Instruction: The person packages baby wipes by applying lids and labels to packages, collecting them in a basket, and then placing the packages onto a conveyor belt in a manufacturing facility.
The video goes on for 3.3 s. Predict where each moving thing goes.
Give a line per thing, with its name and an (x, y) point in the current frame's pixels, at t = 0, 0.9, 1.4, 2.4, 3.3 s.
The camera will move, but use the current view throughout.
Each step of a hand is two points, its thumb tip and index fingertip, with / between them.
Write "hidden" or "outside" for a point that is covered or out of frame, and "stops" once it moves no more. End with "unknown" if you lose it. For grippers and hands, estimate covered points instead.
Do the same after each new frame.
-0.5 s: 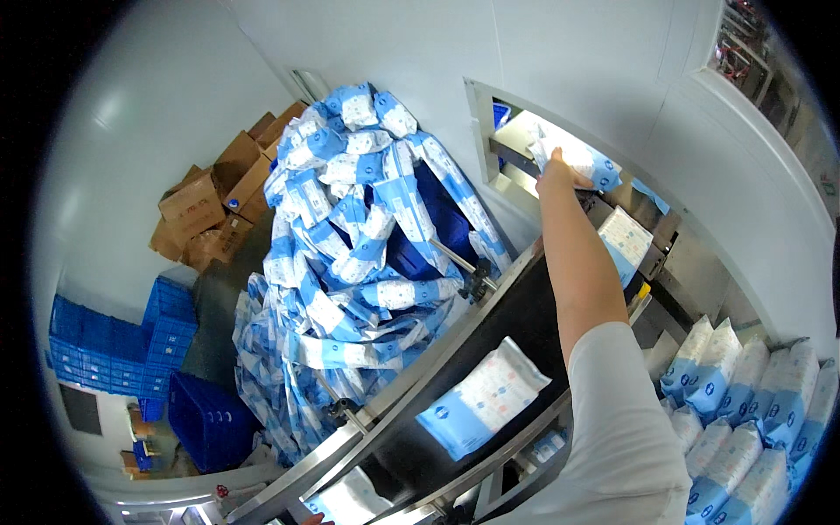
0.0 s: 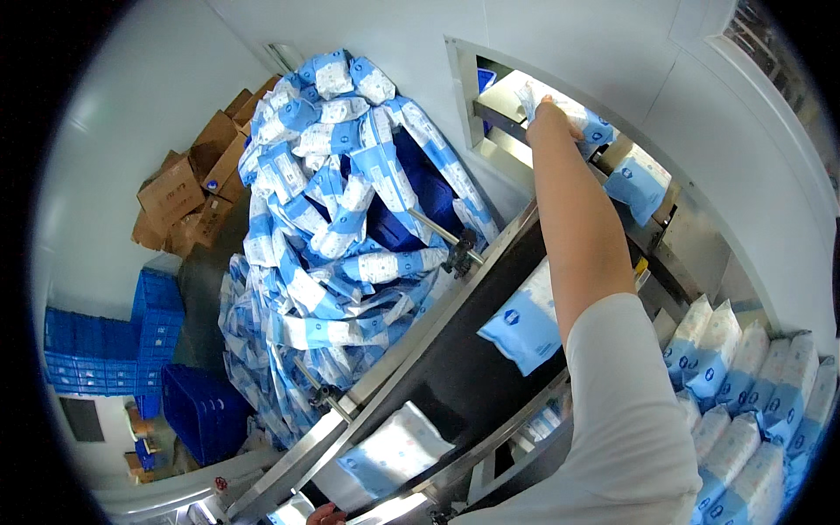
blue and white baby wipes pack: (567, 115) (557, 114) (527, 99) (526, 103) (506, 143)
left hand: (343, 524)/(330, 508) outside/(328, 519) outside/(322, 518) outside outside
right hand: (551, 101)/(568, 137) (541, 95)/(559, 137) (555, 82)/(559, 83) (525, 81)/(551, 63) (354, 219)/(349, 202)

